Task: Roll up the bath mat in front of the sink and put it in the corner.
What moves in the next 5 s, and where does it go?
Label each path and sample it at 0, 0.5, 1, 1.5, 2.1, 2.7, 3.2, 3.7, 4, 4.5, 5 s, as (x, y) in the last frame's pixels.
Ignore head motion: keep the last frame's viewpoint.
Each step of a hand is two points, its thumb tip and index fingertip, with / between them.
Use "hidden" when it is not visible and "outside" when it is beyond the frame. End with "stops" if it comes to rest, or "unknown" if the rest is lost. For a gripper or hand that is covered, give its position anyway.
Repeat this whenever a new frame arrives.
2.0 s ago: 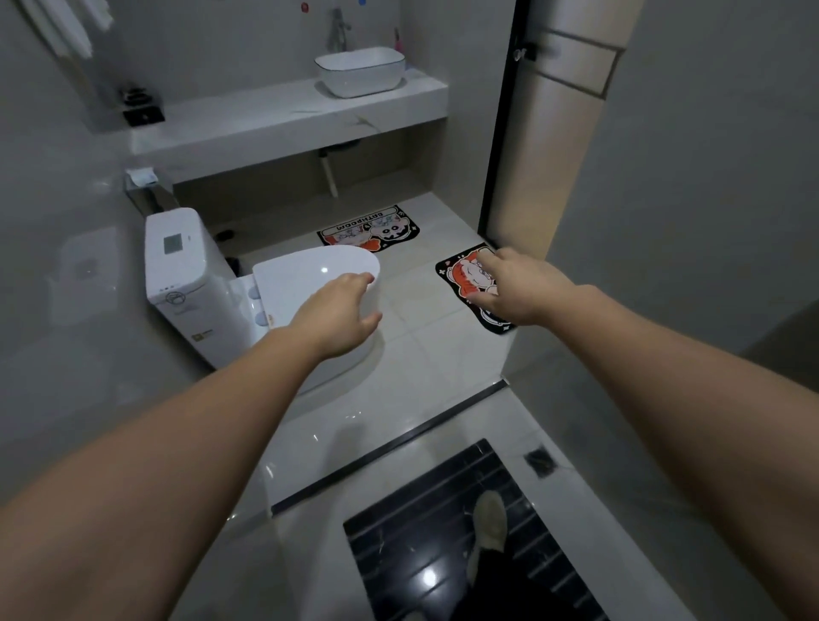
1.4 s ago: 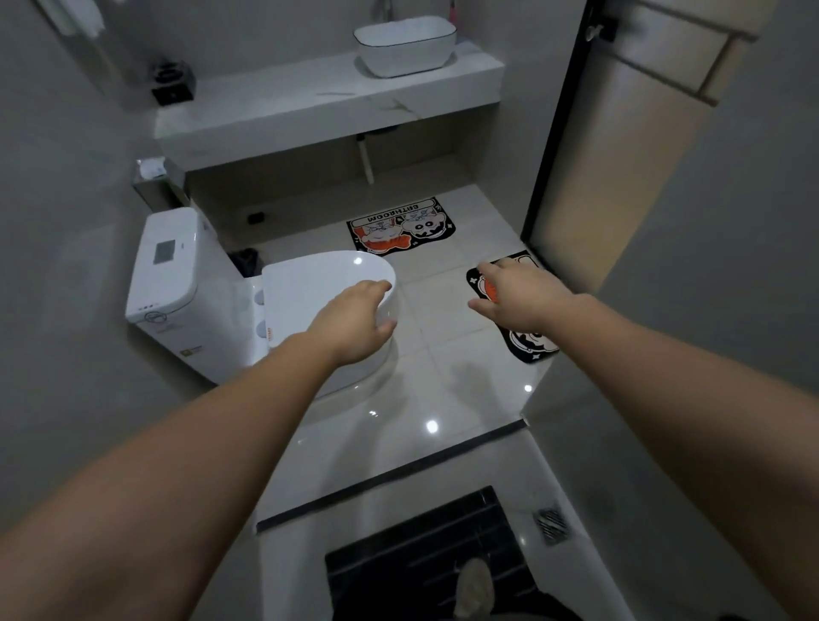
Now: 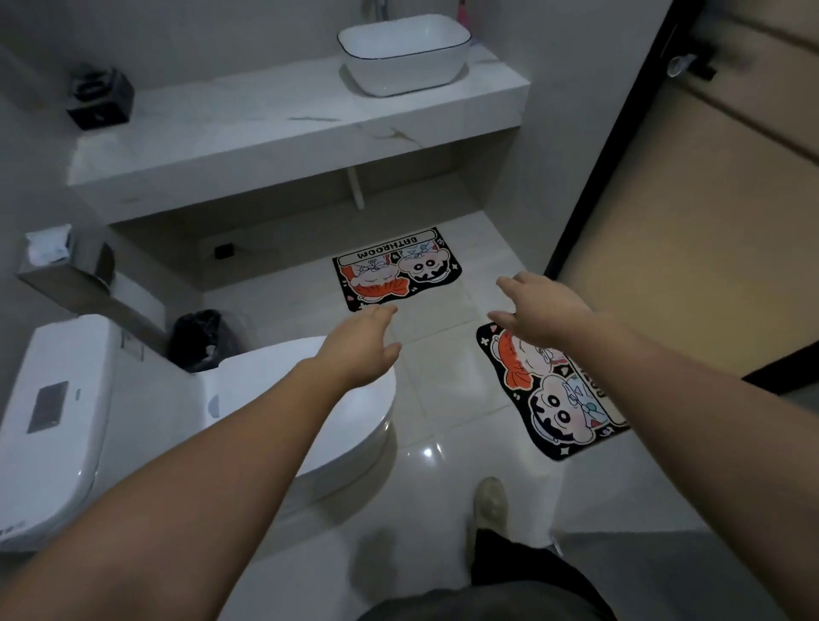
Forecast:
left hand: (400, 339)/(393, 298) (419, 256)/(408, 228) (388, 195)/(380, 177) (388, 167)/(382, 154) (382, 154)/(376, 148) (367, 205)/(366, 199) (390, 245)/(389, 235) (402, 255)/(404, 245) (403, 261)/(407, 250) (416, 259)/(419, 250) (418, 236)/(420, 225)
right hand: (489, 310)/(500, 279) (489, 227)/(493, 207) (439, 167)/(443, 155) (436, 142)/(439, 134) (418, 137)/(420, 140) (398, 195)/(401, 194) (402, 243)/(403, 237) (437, 255)/(445, 246) (443, 258)/(447, 252) (441, 253)/(439, 252) (437, 241)/(430, 235)

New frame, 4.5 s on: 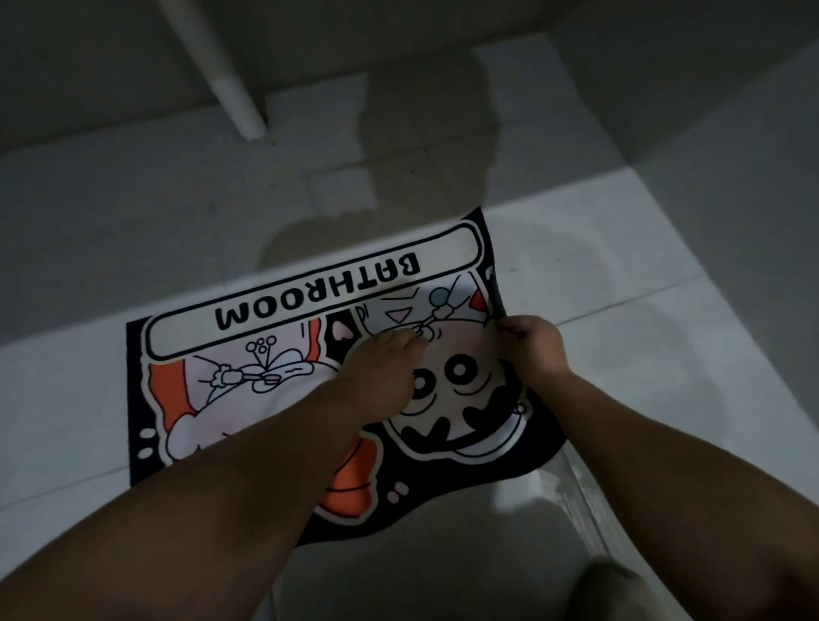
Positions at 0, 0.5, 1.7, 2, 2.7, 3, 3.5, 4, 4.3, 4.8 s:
cartoon print bath mat: (343, 378) (365, 400) (381, 395) (370, 396) (365, 401) (368, 393) (367, 396) (355, 388) (359, 380) (364, 374)
left hand: (412, 368)/(425, 327) (427, 298)/(440, 243) (195, 259)/(211, 223) (200, 258)/(212, 227) (262, 234)/(244, 220) (268, 228)/(288, 201) (282, 235)/(272, 220) (295, 218)/(305, 196) (294, 228)/(274, 207) (299, 225)/(291, 201)
right hand: (504, 337)/(496, 325) (503, 314)/(475, 281) (468, 182)/(345, 111) (507, 189)/(337, 140) (491, 226)/(367, 193) (496, 220)/(385, 182) (476, 224)/(426, 180) (456, 252)/(437, 202) (472, 225)/(427, 183) (436, 229)/(391, 128)

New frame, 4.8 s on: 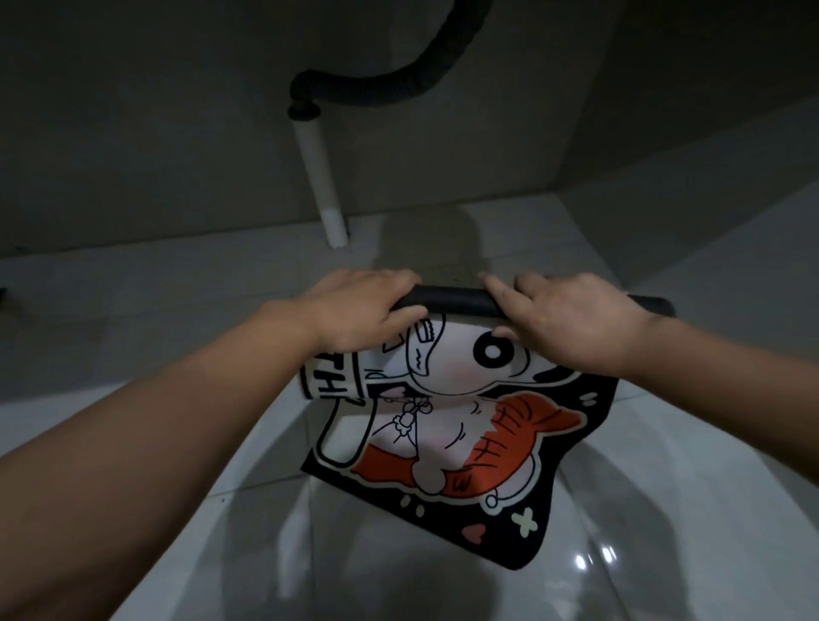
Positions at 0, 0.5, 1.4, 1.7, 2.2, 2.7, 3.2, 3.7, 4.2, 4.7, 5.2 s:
cartoon print bath mat: (453, 407) (432, 398) (428, 399) (419, 396) (432, 382) (439, 375) (424, 349) (417, 346) (418, 354) (422, 339) (421, 335)
left hand: (425, 310)/(415, 296) (402, 312)/(425, 292) (417, 361)/(422, 319) (400, 320)/(412, 310) (388, 332)/(394, 318) (413, 363)/(412, 329) (400, 348)/(400, 320) (393, 322)/(398, 307) (394, 338)/(399, 320) (411, 364)/(406, 339) (421, 364)/(407, 325)
right hand: (507, 319)/(484, 264) (500, 334)/(479, 314) (470, 321)/(455, 309) (444, 356)/(448, 327) (443, 345)/(444, 311) (458, 325)/(451, 315) (451, 337)/(447, 323) (449, 351)/(437, 325) (447, 357)/(439, 322) (454, 326)/(442, 312) (458, 326)/(447, 309)

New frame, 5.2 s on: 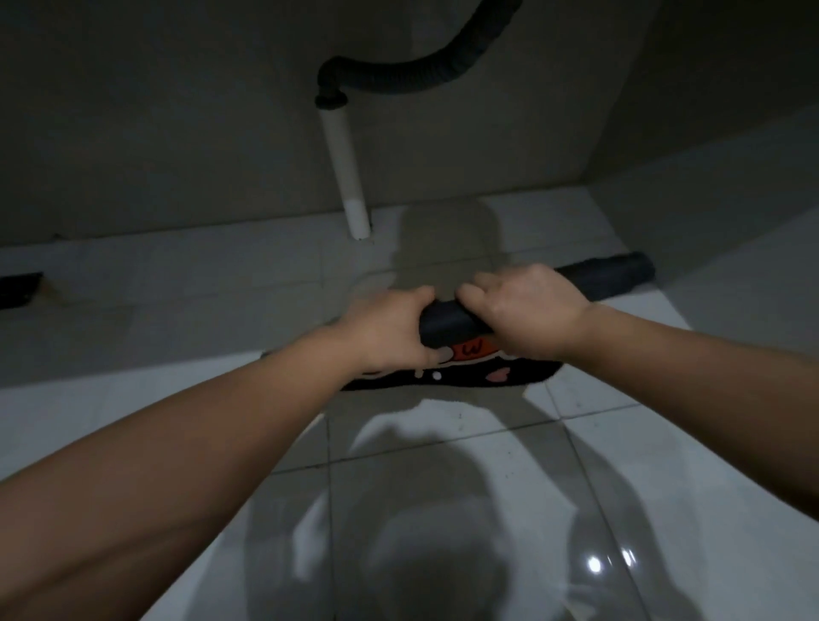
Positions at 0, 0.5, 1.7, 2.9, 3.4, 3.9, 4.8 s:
cartoon print bath mat: (448, 328) (445, 318) (438, 322) (442, 331) (399, 349) (419, 353) (613, 230)
left hand: (448, 358)/(434, 318) (428, 329)/(429, 296) (424, 335)/(426, 309) (479, 356)/(451, 321) (432, 359)/(395, 316) (450, 356)/(409, 313) (617, 238)/(598, 263)
right hand: (486, 320)/(476, 302) (472, 341)/(472, 313) (482, 350)/(471, 317) (444, 197)/(440, 210) (328, 275)/(325, 248) (339, 315)/(333, 234) (719, 258)/(730, 240)

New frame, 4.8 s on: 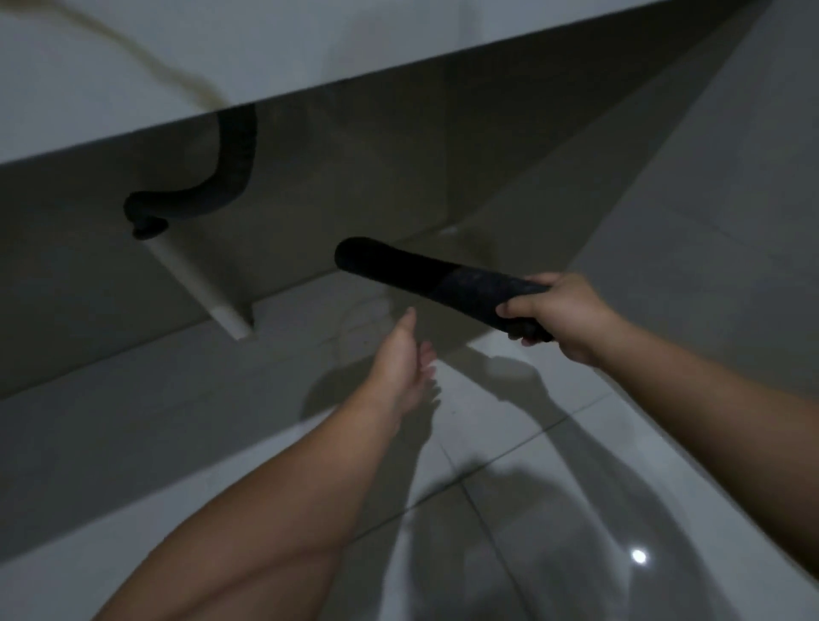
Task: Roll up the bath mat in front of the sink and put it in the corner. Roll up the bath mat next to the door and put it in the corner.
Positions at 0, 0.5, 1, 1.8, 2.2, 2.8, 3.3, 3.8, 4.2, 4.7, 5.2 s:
cartoon print bath mat: (445, 284) (487, 287) (505, 295) (507, 300) (509, 297) (532, 325) (532, 325) hidden hidden hidden hidden
left hand: (420, 309)/(426, 327) (520, 284)/(514, 286) (533, 322)/(528, 317) (528, 351)/(538, 330) (555, 358)/(569, 337) outside unknown
right hand: (497, 313)/(504, 293) (555, 335)/(567, 329) (549, 340)/(550, 338) (557, 359)/(556, 333) (586, 369)/(584, 347) outside unknown

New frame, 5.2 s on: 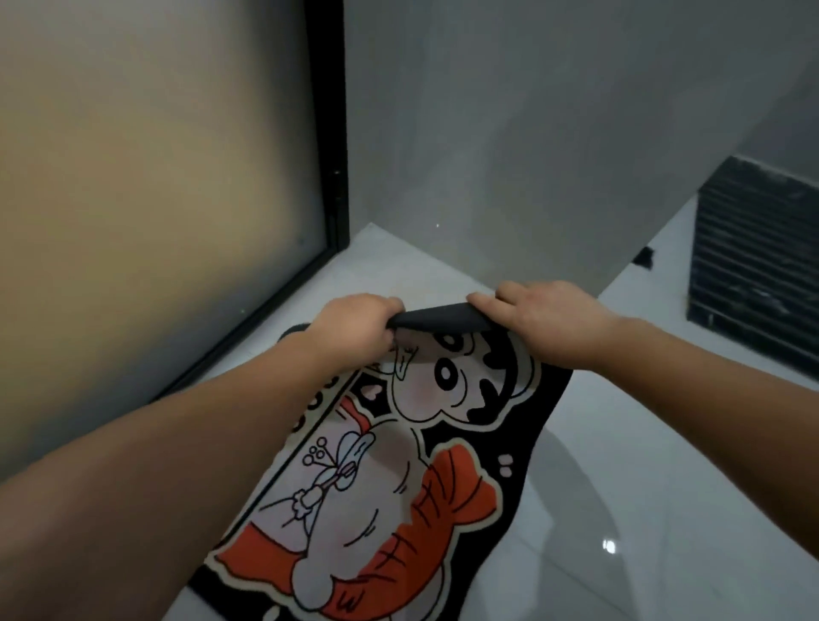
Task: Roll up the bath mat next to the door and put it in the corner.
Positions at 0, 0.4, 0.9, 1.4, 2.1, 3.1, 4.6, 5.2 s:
cartoon print bath mat: (390, 461) (383, 444) (379, 447) (374, 445) (366, 453) (370, 453) (348, 418) (344, 395)
left hand: (388, 327)/(396, 319) (382, 295)/(391, 290) (310, 320)/(324, 307) (337, 335)/(338, 312) (346, 338)/(340, 321) (336, 355)/(327, 328) (345, 344)/(346, 320) (337, 340)/(345, 323)
right hand: (517, 316)/(467, 283) (423, 306)/(396, 291) (385, 332)/(357, 267) (410, 328)/(363, 282) (396, 341)/(367, 278) (395, 342)/(382, 309) (391, 356)/(392, 335) (399, 373)/(391, 342)

